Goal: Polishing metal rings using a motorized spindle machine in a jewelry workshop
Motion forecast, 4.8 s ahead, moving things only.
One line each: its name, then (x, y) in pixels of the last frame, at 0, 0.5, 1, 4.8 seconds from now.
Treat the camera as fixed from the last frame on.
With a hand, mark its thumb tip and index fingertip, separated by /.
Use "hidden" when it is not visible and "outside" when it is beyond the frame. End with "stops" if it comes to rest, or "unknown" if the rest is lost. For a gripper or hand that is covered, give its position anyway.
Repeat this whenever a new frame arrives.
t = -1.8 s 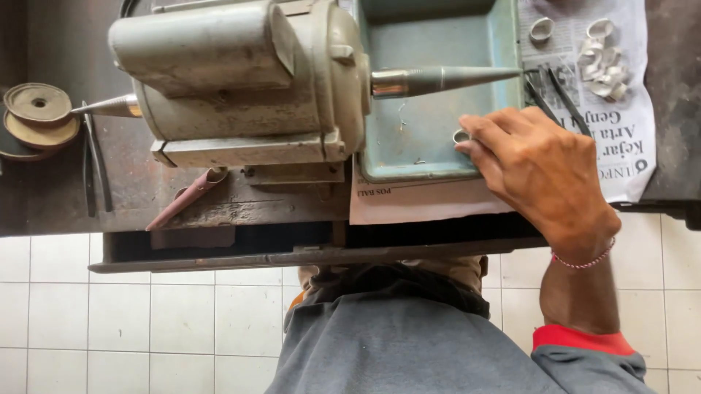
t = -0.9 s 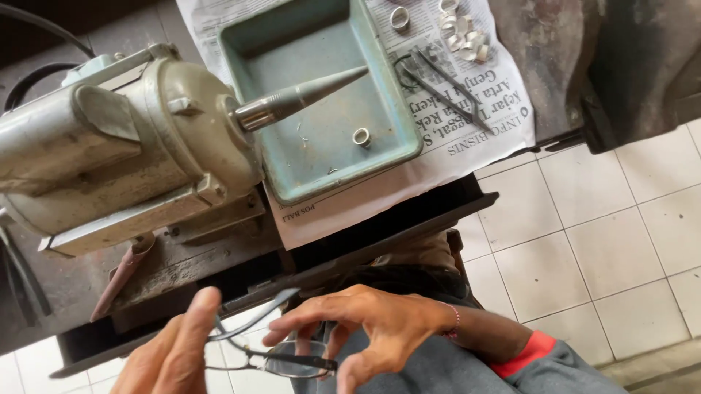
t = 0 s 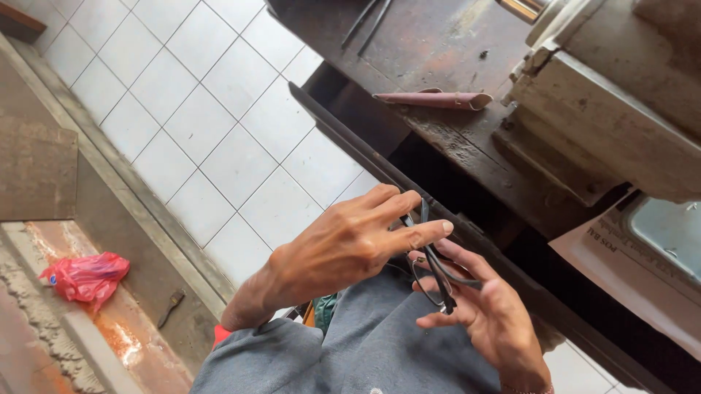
dark-framed eyeglasses: (434, 268) (432, 236) (582, 283) outside
left hand: (407, 227)/(444, 222) (414, 259)/(399, 169) (529, 299)/(537, 260) unknown
right hand: (498, 283)/(440, 242) (444, 275)/(431, 241) (503, 302)/(512, 264) (629, 198)/(664, 176)

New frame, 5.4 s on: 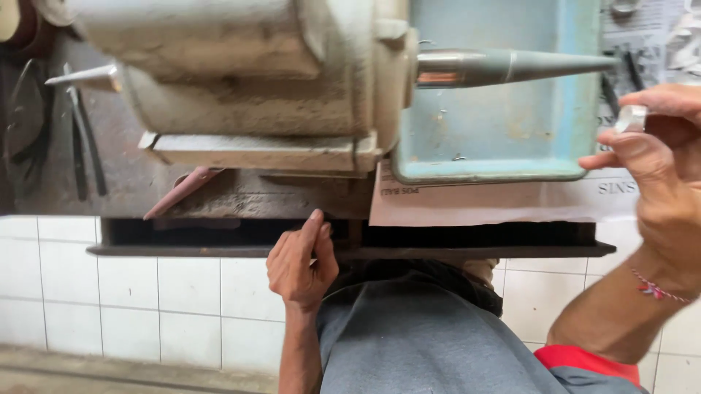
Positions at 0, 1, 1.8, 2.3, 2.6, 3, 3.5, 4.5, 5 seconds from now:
silver ring: (631, 119) (631, 73) (572, 62) (563, 62) stops
right hand: (627, 126)/(644, 100) (624, 79)/(620, 57) (544, 72)/(567, 44) (536, 71)/(556, 42) (534, 70)/(558, 43) (526, 75)/(552, 44) (532, 75)/(558, 40) (531, 74)/(553, 46) (531, 72)/(553, 46)

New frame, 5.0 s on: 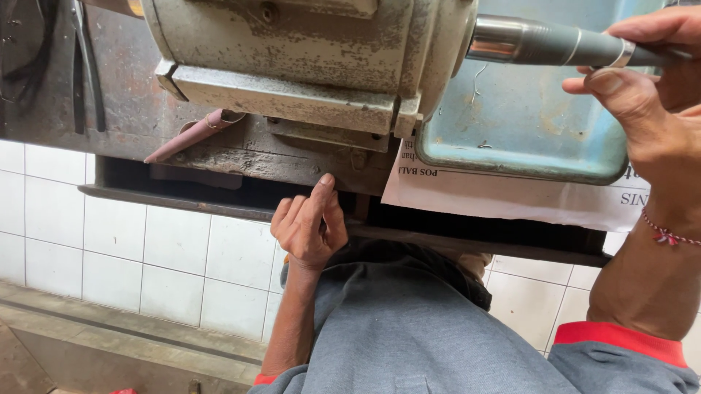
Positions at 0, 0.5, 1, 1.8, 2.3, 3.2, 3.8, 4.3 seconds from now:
silver ring: (623, 54) (625, 53) (626, 54) (627, 55) (627, 55) (628, 56) (629, 55) outside
right hand: (587, 62)/(618, 36) (577, 65)/(620, 33) (581, 67)/(619, 33) (586, 66)/(621, 37) (592, 64)/(622, 37) (593, 70)/(626, 39) (601, 67)/(622, 40) outside

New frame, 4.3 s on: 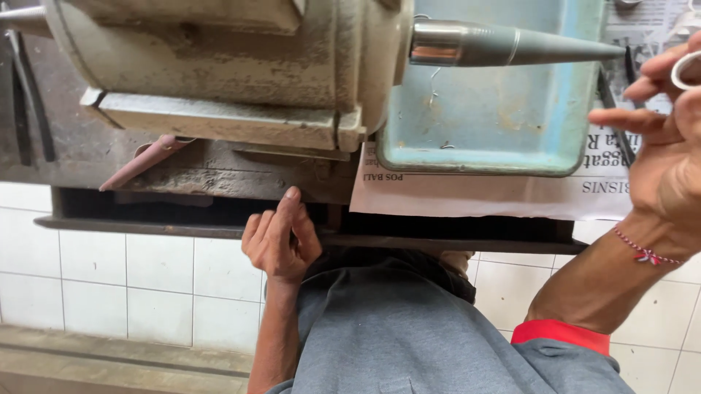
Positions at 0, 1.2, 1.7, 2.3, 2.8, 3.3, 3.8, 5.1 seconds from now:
silver ring: (688, 71) (669, 69) (635, 39) (585, 39) (583, 41) (578, 40) (576, 42) (567, 43)
right hand: (693, 85)/(689, 39) (674, 78)/(668, 43) (627, 51)/(617, 28) (555, 57)/(571, 32) (536, 64)/(573, 27) (538, 60)/(572, 29) (538, 61)/(573, 27) (537, 59)/(565, 28)

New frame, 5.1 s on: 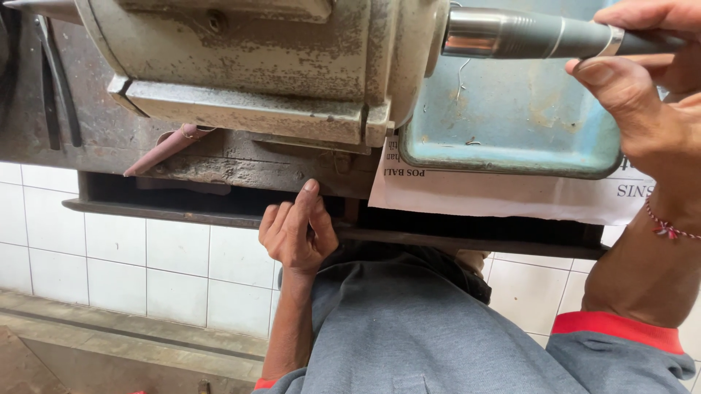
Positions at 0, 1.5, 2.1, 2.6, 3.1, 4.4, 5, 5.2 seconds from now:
silver ring: (612, 42) (613, 45) (607, 46) (611, 45) (607, 45) (607, 43) (653, 76) (671, 89)
left hand: (313, 199)/(307, 188) (331, 222)/(320, 214) (570, 110)/(577, 62) (583, 98)/(582, 60) (587, 94)/(576, 55) (592, 94)/(583, 55) (635, 139)/(649, 105) (657, 138)/(671, 100)
right hand: (577, 57)/(610, 25) (575, 61)/(607, 24) (588, 56)/(618, 22) (593, 54)/(606, 28) (596, 55)/(594, 42) (607, 55)/(596, 38) unknown

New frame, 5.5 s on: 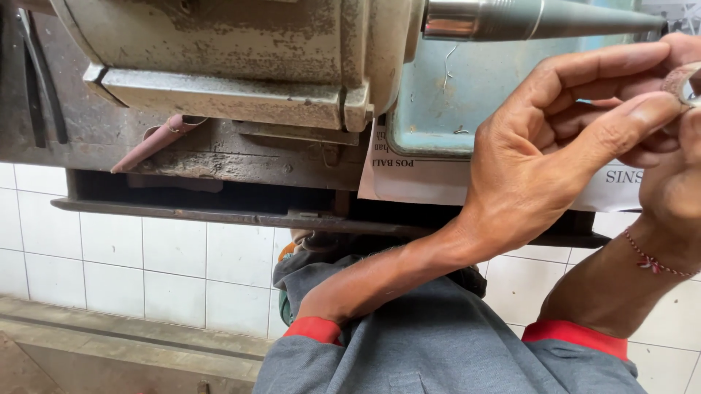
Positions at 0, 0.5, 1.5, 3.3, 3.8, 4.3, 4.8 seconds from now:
silver ring: (686, 85) (680, 78) (671, 68) (652, 52) (626, 35) (608, 30) (602, 28)
left hand: (658, 118)/(654, 59) (644, 119)/(638, 59) (638, 111)/(622, 48) (631, 81)/(636, 36) (606, 70)/(612, 18) (586, 68)/(576, 33) (581, 67)/(579, 31)
right hand: (690, 111)/(664, 51) (692, 98)/(677, 52) (690, 80)/(662, 76) (658, 62)/(656, 40) (629, 40)/(634, 19) (607, 47)/(611, 11) (605, 43)/(607, 10)

